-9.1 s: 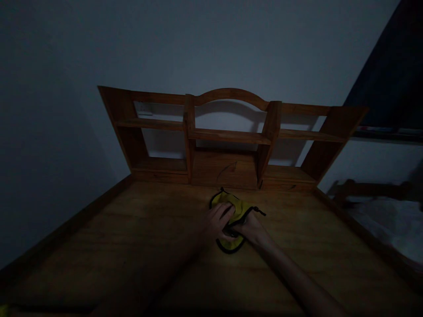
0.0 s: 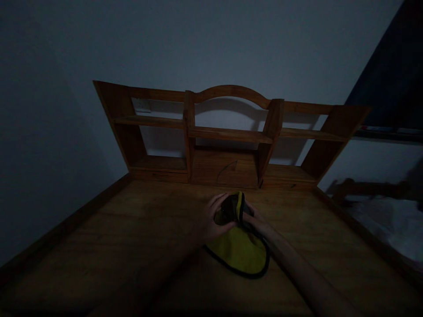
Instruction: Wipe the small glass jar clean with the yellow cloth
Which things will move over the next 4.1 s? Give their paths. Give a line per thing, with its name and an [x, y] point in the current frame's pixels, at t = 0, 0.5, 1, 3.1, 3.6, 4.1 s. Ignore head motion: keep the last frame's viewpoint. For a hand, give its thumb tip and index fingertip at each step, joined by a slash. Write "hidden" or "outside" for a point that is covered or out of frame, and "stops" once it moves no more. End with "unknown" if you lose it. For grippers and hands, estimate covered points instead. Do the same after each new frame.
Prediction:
small glass jar: [226, 212] [234, 211] [231, 214] [234, 219] [230, 211] [232, 214]
yellow cloth with black trim: [241, 243] hidden hidden [249, 244] [254, 218] [243, 229]
left hand: [236, 223]/[230, 195] [240, 228]/[234, 196] [239, 227]/[233, 197] [240, 235]/[238, 203] [234, 223]/[230, 196] [235, 226]/[232, 199]

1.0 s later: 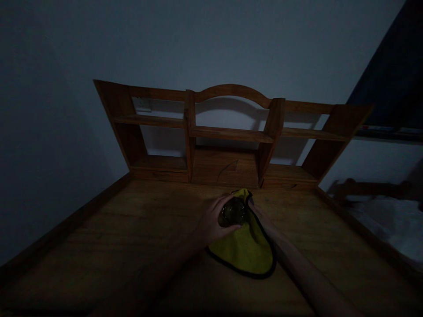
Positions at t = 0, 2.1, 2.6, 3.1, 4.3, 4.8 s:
yellow cloth with black trim: hidden [250, 243] [254, 217] [244, 229] [239, 227] [236, 219]
left hand: [240, 227]/[234, 196] [240, 235]/[239, 202] [235, 223]/[231, 196] [236, 226]/[233, 198] [236, 224]/[229, 196] [233, 222]/[230, 196]

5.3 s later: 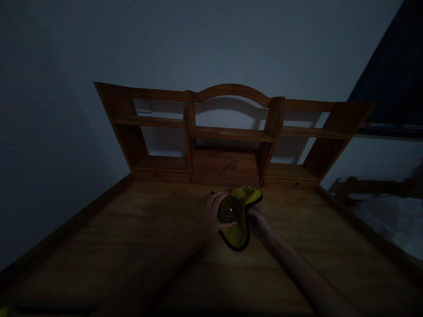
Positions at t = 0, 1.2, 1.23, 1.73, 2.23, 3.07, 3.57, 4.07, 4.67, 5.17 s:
yellow cloth with black trim: [239, 219] [238, 219] [238, 219] [236, 223] [237, 224] [232, 232] [233, 233] [233, 233] stops
left hand: [236, 222]/[229, 196] [234, 219]/[225, 195] [234, 219]/[225, 195] [234, 223]/[230, 198] [234, 226]/[233, 200] [233, 224]/[226, 197] [232, 223]/[225, 196] [233, 226]/[229, 198] [236, 233]/[232, 202] [236, 233]/[232, 201]
right hand: [244, 212]/[241, 209] [243, 205]/[242, 206] [243, 205]/[242, 206] [238, 214]/[235, 207] [240, 212]/[240, 217] [240, 213]/[239, 212] [241, 213]/[245, 215] unknown

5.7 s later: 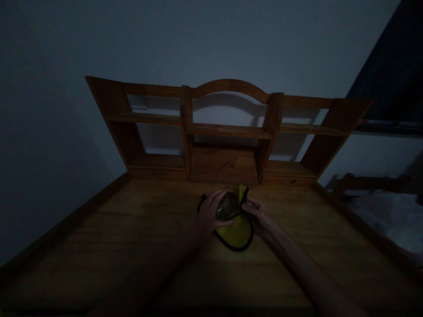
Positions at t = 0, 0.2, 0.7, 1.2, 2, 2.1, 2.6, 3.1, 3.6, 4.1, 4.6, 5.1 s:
small glass jar: [227, 207] [228, 207] [227, 207] [226, 205] [228, 209] [228, 209] [229, 210] [228, 210] [229, 210] [228, 210] [223, 195] [273, 195]
yellow cloth with black trim: [235, 225] [235, 225] [235, 225] [233, 221] [233, 225] [233, 227] [236, 229] [233, 227] [234, 227] [237, 222] [272, 214] [316, 251]
left hand: [234, 224]/[227, 192] [235, 223]/[228, 192] [235, 221]/[226, 189] [233, 218]/[227, 190] [237, 224]/[229, 193] [237, 224]/[229, 193] [237, 226]/[229, 194] [237, 226]/[232, 194] [237, 225]/[230, 193] [235, 224]/[227, 197] [231, 204]/[219, 186] [281, 207]/[268, 187]
right hand: [242, 207]/[238, 197] [242, 206]/[239, 195] [240, 205]/[237, 198] [239, 210]/[237, 197] [241, 204]/[239, 205] [241, 203]/[239, 206] [241, 204]/[238, 204] [238, 207]/[236, 201] [242, 200]/[237, 201] [253, 191]/[235, 195] [292, 193]/[288, 192] [365, 274]/[366, 260]

